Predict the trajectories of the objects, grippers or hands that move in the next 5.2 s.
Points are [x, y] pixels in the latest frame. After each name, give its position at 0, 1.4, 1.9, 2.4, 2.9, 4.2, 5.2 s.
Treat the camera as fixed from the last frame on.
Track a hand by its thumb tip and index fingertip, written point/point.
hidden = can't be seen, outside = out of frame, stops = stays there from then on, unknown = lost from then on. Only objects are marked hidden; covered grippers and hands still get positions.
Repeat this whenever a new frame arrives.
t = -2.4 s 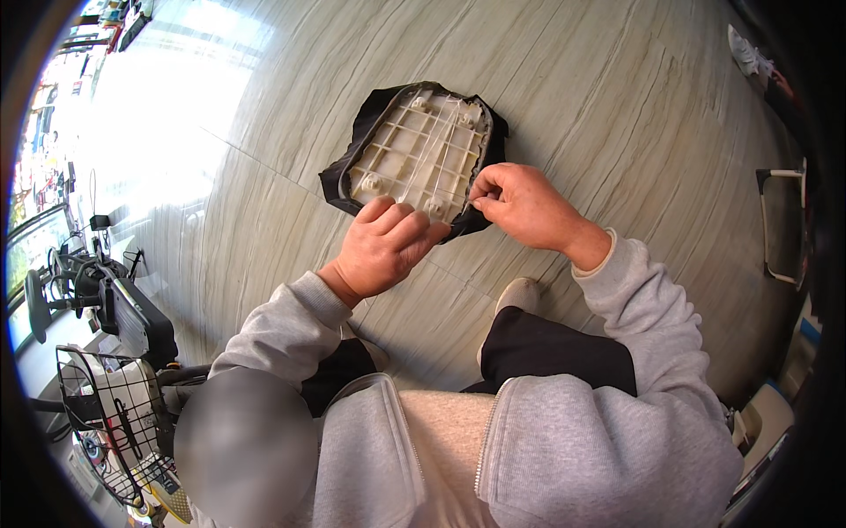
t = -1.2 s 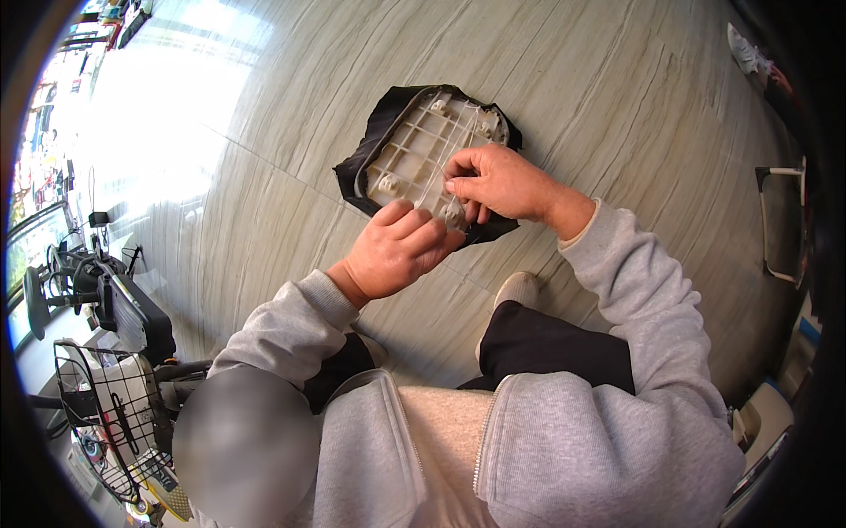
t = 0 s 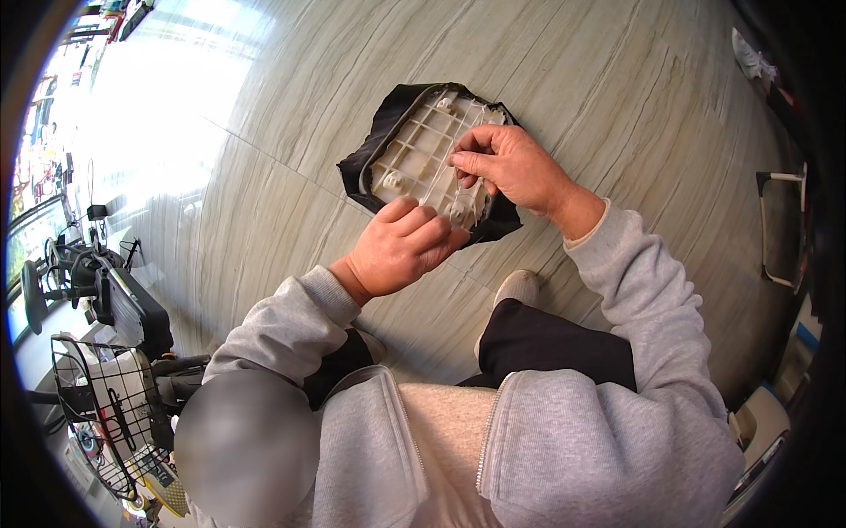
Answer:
long needle with white thread: [451, 161] [449, 188] [449, 187] [459, 144] [448, 187] [472, 165] [487, 228]
left hand: [446, 243]/[461, 235] [448, 242]/[456, 237] [445, 244]/[458, 236] [440, 245]/[461, 235] [442, 246]/[461, 236] [436, 246]/[463, 236] [432, 226]/[456, 215]
right hand: [452, 155]/[450, 163] [464, 201]/[461, 195] [466, 198]/[460, 197] [465, 149]/[464, 134] [459, 198]/[457, 192] [483, 165]/[469, 162] [500, 240]/[504, 230]

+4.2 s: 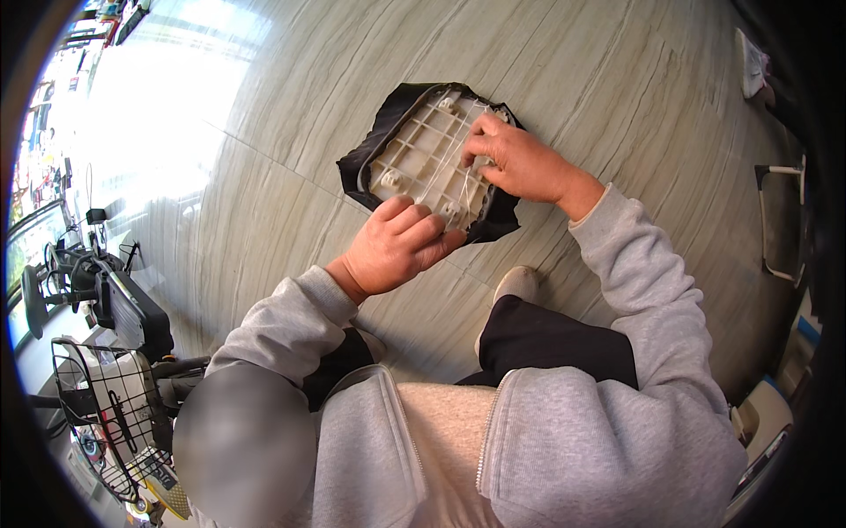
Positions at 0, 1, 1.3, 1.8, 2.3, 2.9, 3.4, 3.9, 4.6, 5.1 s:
seat with black cover and white plastic base: [431, 158] [435, 145] [435, 142] [435, 140] [436, 140] [436, 140] [434, 137] stops
long needle with white thread: [471, 164] [486, 226] [495, 242] [491, 253] [487, 258] [478, 269] [547, 211] [519, 209] [496, 205] [484, 228]
left hand: [436, 245]/[462, 234] [431, 225]/[455, 213] [428, 219]/[451, 206] [430, 215]/[451, 202] [430, 216]/[452, 202] [432, 217]/[456, 201] [434, 212]/[459, 197] [441, 220]/[465, 204] [437, 228]/[463, 212] [436, 230]/[463, 211]
right hand: [481, 164]/[468, 160] [500, 238]/[503, 228] [510, 248]/[507, 242] [507, 260]/[501, 254] [504, 265]/[500, 260] [493, 273]/[493, 267] [571, 217]/[576, 214] [519, 174]/[514, 199] [495, 209]/[480, 218] [486, 228]/[474, 242]

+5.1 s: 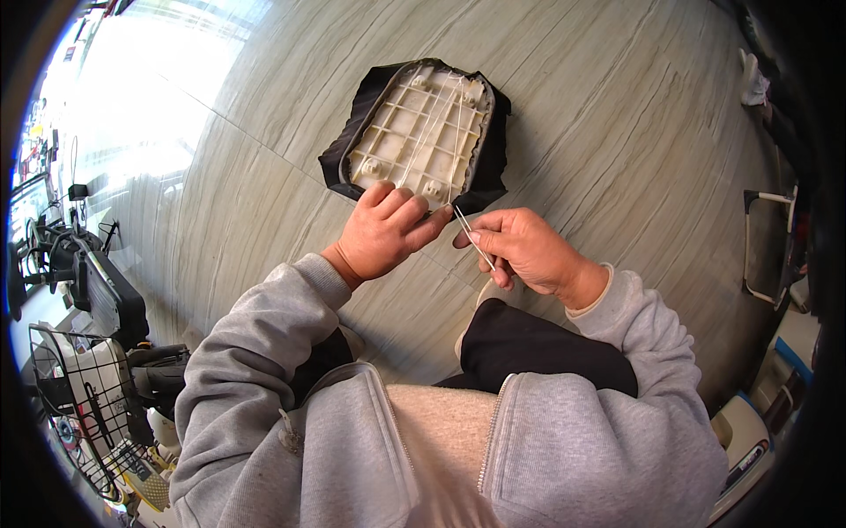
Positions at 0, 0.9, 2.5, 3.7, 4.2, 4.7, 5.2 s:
seat with black cover and white plastic base: [418, 135] [418, 133] [417, 136] [435, 162] stops
long needle with white thread: [469, 232] [465, 231] [451, 198] [433, 115] [436, 115] [441, 114] [450, 67]
left hand: [418, 230]/[448, 212] [420, 229]/[450, 212] [418, 233]/[443, 224] [411, 238]/[431, 209] [411, 237]/[432, 210] [419, 240]/[446, 216] [416, 213]/[434, 174]
right hand: [471, 233]/[457, 246] [466, 230]/[454, 244] [455, 188]/[455, 198] [437, 126]/[425, 136] [437, 123]/[424, 133] [441, 121]/[427, 132] [445, 80]/[431, 90]

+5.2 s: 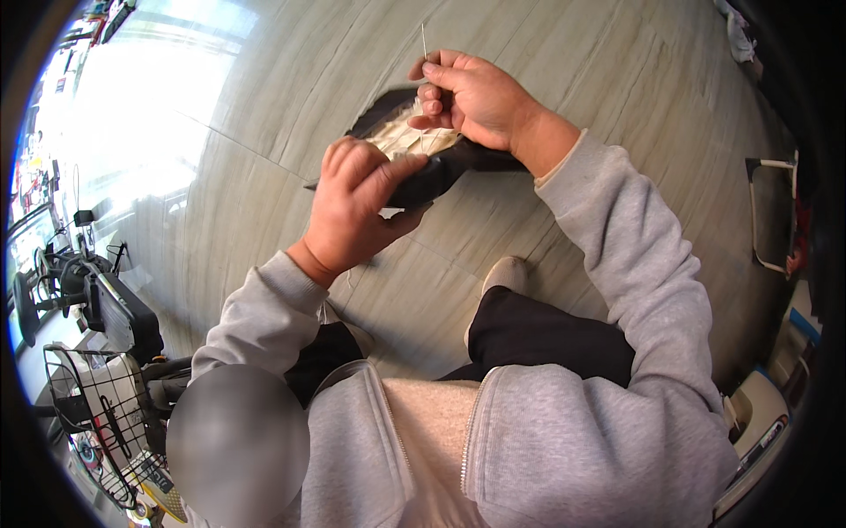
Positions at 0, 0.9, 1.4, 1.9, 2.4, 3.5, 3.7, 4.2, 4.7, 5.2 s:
seat with black cover and white plastic base: [416, 148] [446, 209] [353, 65] [360, 79] [365, 84] [369, 103] [370, 104] [386, 113] [394, 129] [393, 137]
long needle with white thread: [426, 55] [436, 89] [460, 127] [430, 185] [427, 199] [431, 182] [432, 180] [437, 173] [433, 169] [431, 148]
left hand: [407, 202]/[418, 161] [421, 237]/[431, 188] [373, 163]/[392, 146] [377, 182]/[400, 165] [386, 184]/[404, 173] [389, 194]/[414, 176] [391, 193]/[416, 175] [394, 198]/[423, 181] [399, 221]/[422, 209] [399, 226]/[428, 211]
right hand: [422, 69]/[410, 80] [436, 94]/[425, 102] [477, 155]/[470, 165] [442, 209]/[441, 210] [443, 204]/[440, 207] [437, 198]/[436, 202] [437, 194]/[437, 196] [436, 179]/[442, 183] [436, 175]/[441, 184] [426, 151]/[429, 157]

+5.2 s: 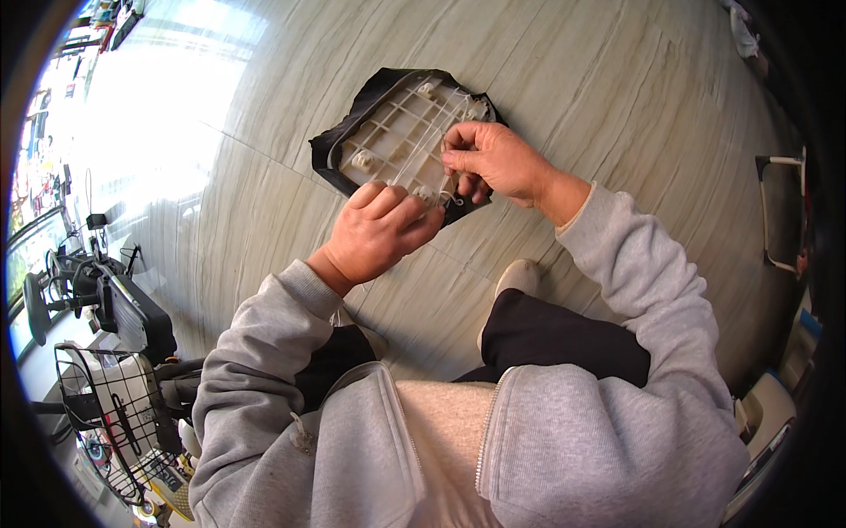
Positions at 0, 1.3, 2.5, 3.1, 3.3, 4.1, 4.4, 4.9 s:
seat with black cover and white plastic base: [407, 143] [452, 199] [481, 219] [466, 216] [465, 209] [476, 226] stops
long needle with white thread: [444, 153] [443, 122] [473, 155] [485, 145] [495, 148] [523, 159] [523, 161] hidden
left hand: [414, 230]/[442, 216] [440, 249]/[466, 227] [422, 234]/[450, 190] [414, 201]/[436, 166] [429, 177]/[449, 137] [415, 223]/[407, 232] [413, 214]/[418, 222] [409, 201]/[417, 198]
right hand: [440, 156]/[443, 162] [445, 130]/[434, 145] [461, 189]/[468, 196] [474, 152]/[474, 175] [477, 160]/[476, 174] [502, 178]/[500, 185] [503, 178]/[498, 185] [516, 174]/[507, 178]

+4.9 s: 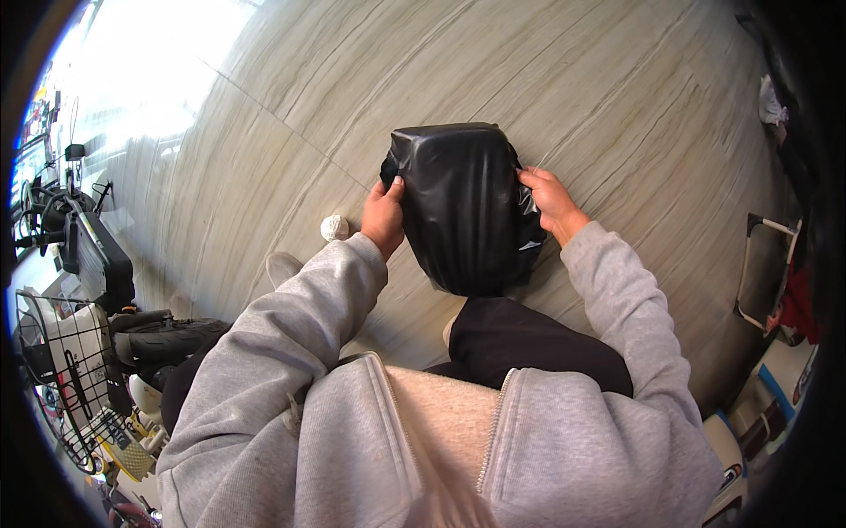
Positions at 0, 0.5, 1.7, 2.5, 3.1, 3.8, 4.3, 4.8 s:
seat with black cover and white plastic base: [463, 210] [463, 200] [467, 189] [491, 191] [486, 185] [489, 189] [499, 199] [519, 187]
left hand: [398, 174]/[407, 173] [399, 158]/[413, 154] [431, 128]/[458, 142] [430, 156]/[426, 139] [431, 156]/[419, 149] [436, 158]/[431, 154] [460, 174]/[456, 170] [448, 153]/[443, 150]
right hand: [516, 169]/[506, 170] [513, 150]/[494, 152] [439, 176]/[437, 183] [442, 166]/[448, 170] [468, 141]/[464, 140] [455, 117]/[451, 103] [461, 123]/[462, 113] [486, 124]/[483, 114]

